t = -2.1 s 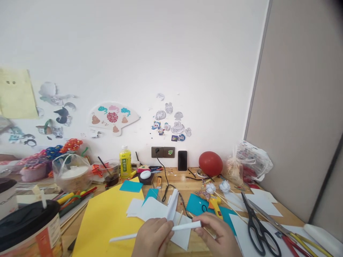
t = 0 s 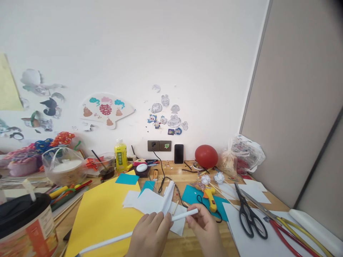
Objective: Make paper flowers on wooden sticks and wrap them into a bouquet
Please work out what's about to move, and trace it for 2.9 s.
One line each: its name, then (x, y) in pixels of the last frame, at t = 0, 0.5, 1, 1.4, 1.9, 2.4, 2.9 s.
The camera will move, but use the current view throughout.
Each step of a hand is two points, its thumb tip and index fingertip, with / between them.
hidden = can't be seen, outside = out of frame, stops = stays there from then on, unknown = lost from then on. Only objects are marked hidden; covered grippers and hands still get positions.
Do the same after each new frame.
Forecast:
thin white rolled paper tube: (144, 231) (143, 231) (142, 231) (142, 231) (144, 232) (162, 220) (183, 199)
left hand: (169, 221)/(171, 220) (172, 221)/(170, 221) (171, 222)/(169, 225) (170, 221)/(168, 225) (170, 222)/(168, 230) (168, 216)/(167, 220) (158, 202)/(160, 204)
right hand: (186, 215)/(187, 212) (186, 215)/(186, 213) (185, 216)/(185, 213) (184, 215)/(184, 213) (183, 217)/(182, 215) (200, 199)/(198, 199) (216, 190)/(217, 195)

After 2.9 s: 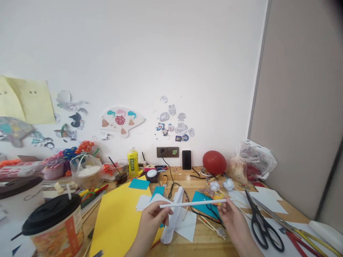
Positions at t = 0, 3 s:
thin white rolled paper tube: (193, 203) (120, 196)
black scissors: (258, 218) (181, 196)
left hand: (170, 205)/(171, 207) (160, 167)/(163, 170)
right hand: (225, 196)/(227, 201) (173, 208)/(174, 185)

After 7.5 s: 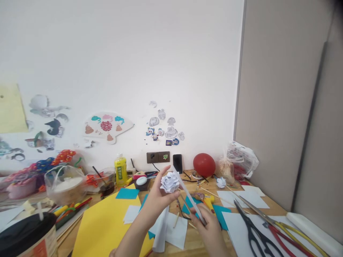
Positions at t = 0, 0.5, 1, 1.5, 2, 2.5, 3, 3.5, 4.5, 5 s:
thin white rolled paper tube: (189, 196) (179, 199) (172, 214) (174, 213) (173, 213) (187, 202) (179, 196) (177, 201) (174, 204) (176, 206)
white paper flower on a wooden stick: (170, 183) (154, 176) (151, 173) (144, 174) (140, 175) (150, 166) (144, 171) (154, 174) (156, 174) (157, 175)
left hand: (180, 190)/(170, 167) (163, 183)/(162, 168) (159, 178)/(159, 176) (138, 167)/(145, 169) (132, 167)/(138, 169) (153, 172)/(158, 168) (144, 170)/(149, 168) (156, 172)/(160, 170) (157, 177)/(162, 177) (159, 178)/(163, 179)
right hand: (191, 213)/(189, 213) (189, 218)/(182, 225) (177, 234)/(171, 237) (178, 229)/(175, 237) (180, 231)/(176, 237) (186, 221)/(180, 235) (190, 219)/(186, 214) (186, 220)/(181, 225) (184, 223)/(177, 226) (184, 222)/(177, 224)

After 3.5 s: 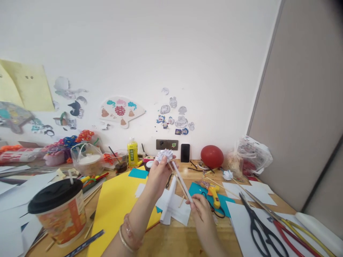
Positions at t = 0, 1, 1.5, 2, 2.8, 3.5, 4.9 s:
thin white rolled paper tube: (183, 184) (182, 186) (184, 188) (175, 190) (172, 185) (171, 182) (155, 189)
white paper flower on a wooden stick: (165, 157) (168, 157) (168, 158) (158, 153) (146, 150) (137, 148) (150, 154)
left hand: (167, 156)/(170, 154) (169, 160)/(173, 161) (171, 161)/(174, 163) (161, 157)/(164, 155) (146, 154)/(154, 147) (146, 151)/(157, 154) (155, 158)/(153, 165)
right hand: (191, 201)/(186, 205) (189, 204)/(183, 205) (190, 203)/(183, 204) (191, 200)/(184, 202) (184, 204)/(183, 205) (190, 199)/(186, 201) (185, 211)/(181, 212)

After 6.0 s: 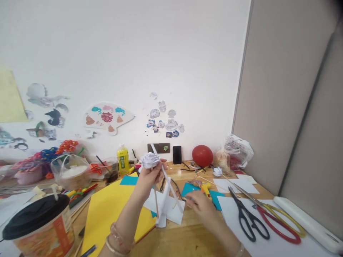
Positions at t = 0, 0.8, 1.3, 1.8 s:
thin white rolled paper tube: (167, 176) (167, 180) (186, 197) (187, 202)
white paper flower on a wooden stick: (150, 161) (153, 165) (185, 185) (187, 187)
blue and white paper flower on a wooden stick: (218, 172) (210, 148) (197, 150) (198, 153)
left hand: (164, 162)/(165, 162) (168, 164)/(169, 164) (193, 186)/(192, 184) (196, 188)/(189, 189)
right hand: (192, 197)/(189, 198) (221, 177)/(219, 176) (195, 192)/(191, 189) (195, 193)/(192, 191)

